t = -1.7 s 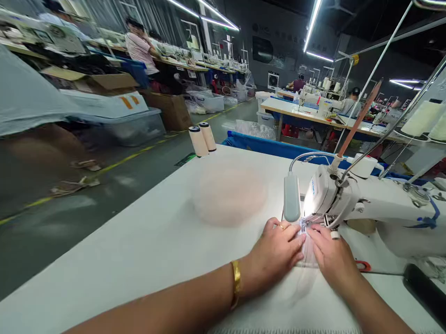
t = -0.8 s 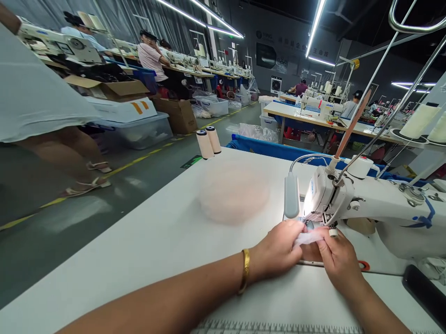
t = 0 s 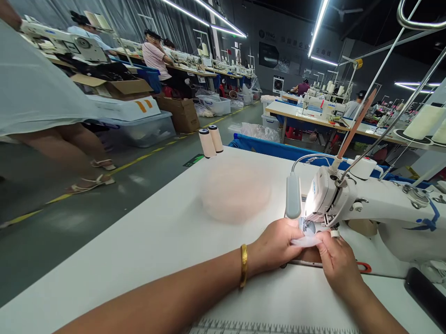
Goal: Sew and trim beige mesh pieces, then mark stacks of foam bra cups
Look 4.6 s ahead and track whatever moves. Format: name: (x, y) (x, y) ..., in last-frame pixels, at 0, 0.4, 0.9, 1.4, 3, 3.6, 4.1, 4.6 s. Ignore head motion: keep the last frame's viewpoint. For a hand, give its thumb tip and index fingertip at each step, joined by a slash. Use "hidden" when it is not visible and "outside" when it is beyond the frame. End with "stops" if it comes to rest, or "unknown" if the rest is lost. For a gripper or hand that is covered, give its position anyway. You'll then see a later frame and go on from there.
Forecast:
sheer beige mesh piece: (307, 241) (303, 252) (304, 245) (306, 235) (305, 239) (303, 233) (305, 236) (302, 244)
left hand: (310, 243)/(297, 255) (294, 255)/(296, 264) (296, 245)/(299, 250) unknown
right hand: (320, 241)/(313, 250) (309, 263)/(313, 268) (306, 258)/(305, 251) (318, 236)/(309, 239) (319, 248)/(305, 247) (318, 243)/(307, 231) (318, 241)/(306, 234) unknown

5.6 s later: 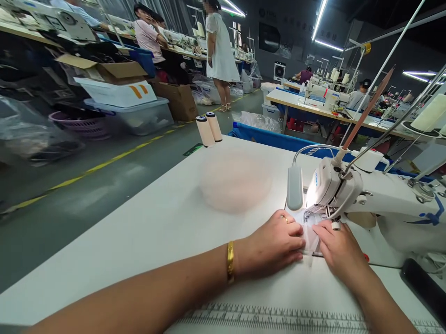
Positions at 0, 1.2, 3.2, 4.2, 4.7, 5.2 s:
sheer beige mesh piece: (309, 237) (306, 238) (306, 221) (283, 245) (293, 238) (297, 239)
left hand: (301, 257)/(297, 252) (303, 253)/(299, 250) (301, 227)/(306, 230) (276, 231)/(264, 237) (284, 231)/(284, 226) (304, 237)/(292, 241)
right hand: (326, 238)/(311, 231) (321, 245)/(308, 247) (315, 230)/(307, 223) (297, 261)/(287, 248) (306, 250)/(297, 254) (304, 242)/(304, 238)

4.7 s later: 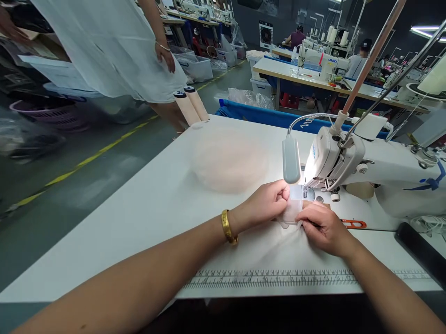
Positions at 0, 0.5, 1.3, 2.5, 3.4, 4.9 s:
sheer beige mesh piece: (292, 212) (296, 212) (300, 210) (301, 211) stops
left hand: (283, 206)/(283, 201) (303, 210)/(292, 214) (299, 208)/(293, 215) (296, 210)/(296, 219) (298, 206)/(302, 210) (295, 215)/(296, 224)
right hand: (306, 221)/(297, 225) (303, 214)/(304, 211) (307, 207)/(306, 212) (307, 206)/(305, 213) (313, 204)/(305, 204) (312, 214)/(309, 222)

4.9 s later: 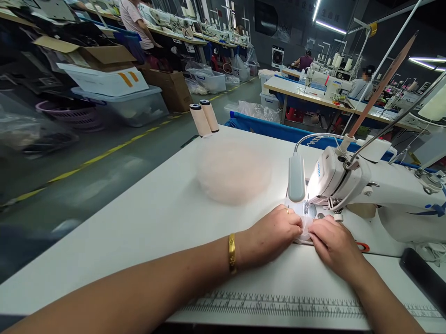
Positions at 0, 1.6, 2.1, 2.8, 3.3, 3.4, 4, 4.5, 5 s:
sheer beige mesh piece: (305, 227) (305, 219) (309, 223) (308, 224) (307, 224) (308, 222) (307, 214) (299, 207) (284, 191)
left hand: (296, 232)/(296, 242) (304, 221)/(296, 224) (296, 212)/(288, 219) (303, 238)/(301, 237) (301, 236)/(301, 237) (301, 233)/(302, 236) (301, 224)/(300, 227) (304, 193)/(303, 195) (293, 189)/(287, 188)
right hand: (314, 233)/(310, 242) (321, 222)/(309, 214) (336, 222)/(323, 222) (322, 234)/(308, 237) (323, 233)/(307, 232) (324, 232)/(308, 229) (322, 230)/(308, 228) (322, 225)/(306, 212) (320, 230)/(306, 228)

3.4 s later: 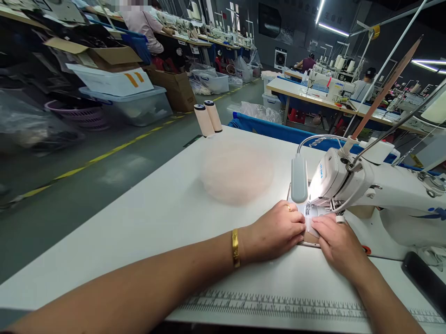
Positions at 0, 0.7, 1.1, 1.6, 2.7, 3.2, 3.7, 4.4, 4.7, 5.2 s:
sheer beige mesh piece: (309, 224) (309, 216) (300, 208) (286, 192) hidden hidden hidden hidden hidden hidden
stack of round beige mesh pieces: (237, 173) (237, 173) (237, 173) (237, 173) (235, 178) (246, 203) (250, 224) (250, 238) (238, 245) (236, 241)
orange thread snips: (367, 250) (367, 250) (367, 250) (367, 250) (367, 250) (367, 250) (348, 243) (282, 272) (257, 263) (281, 253)
left hand: (302, 235)/(303, 237) (303, 225)/(302, 228) (306, 194)/(304, 196) (295, 190)/(289, 189) (235, 150)/(234, 139) (232, 189)/(236, 180) (234, 203)/(224, 167) (238, 242)/(254, 229) (237, 242)/(254, 230) (230, 286)/(249, 235)
right hand: (325, 234)/(309, 230) (324, 231)/(309, 229) (323, 227)/(307, 213) (322, 232)/(307, 230) (247, 146)/(253, 153) (260, 166)/(262, 172) (351, 247)/(341, 235) (269, 302)/(277, 281) (237, 282)/(254, 270) (268, 270)/(278, 265)

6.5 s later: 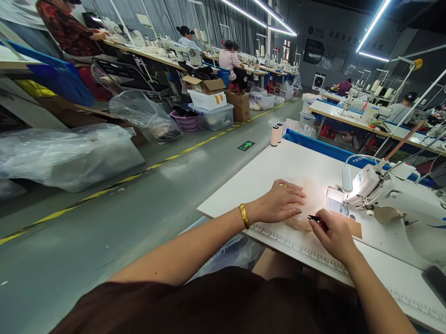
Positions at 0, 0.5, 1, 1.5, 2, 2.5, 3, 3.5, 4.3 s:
orange thread snips: (317, 220) (308, 231) (309, 233) (309, 235) (318, 220) (303, 239) (291, 229) (285, 229) (273, 226)
left hand: (301, 212)/(304, 208) (302, 217)/(300, 213) (303, 225)/(304, 216) (301, 210)/(299, 214) (303, 209)/(301, 210) (278, 201)/(275, 198) (284, 226)/(284, 227) (280, 230)/(282, 237) (272, 229)/(274, 234)
right hand: (312, 220)/(317, 225) (308, 224)/(303, 223) (310, 225)/(306, 224) (307, 226)/(305, 224) (312, 223)/(317, 216) (306, 244)/(305, 238) (297, 233)/(296, 226) (292, 232)/(290, 234) (283, 227)/(283, 238)

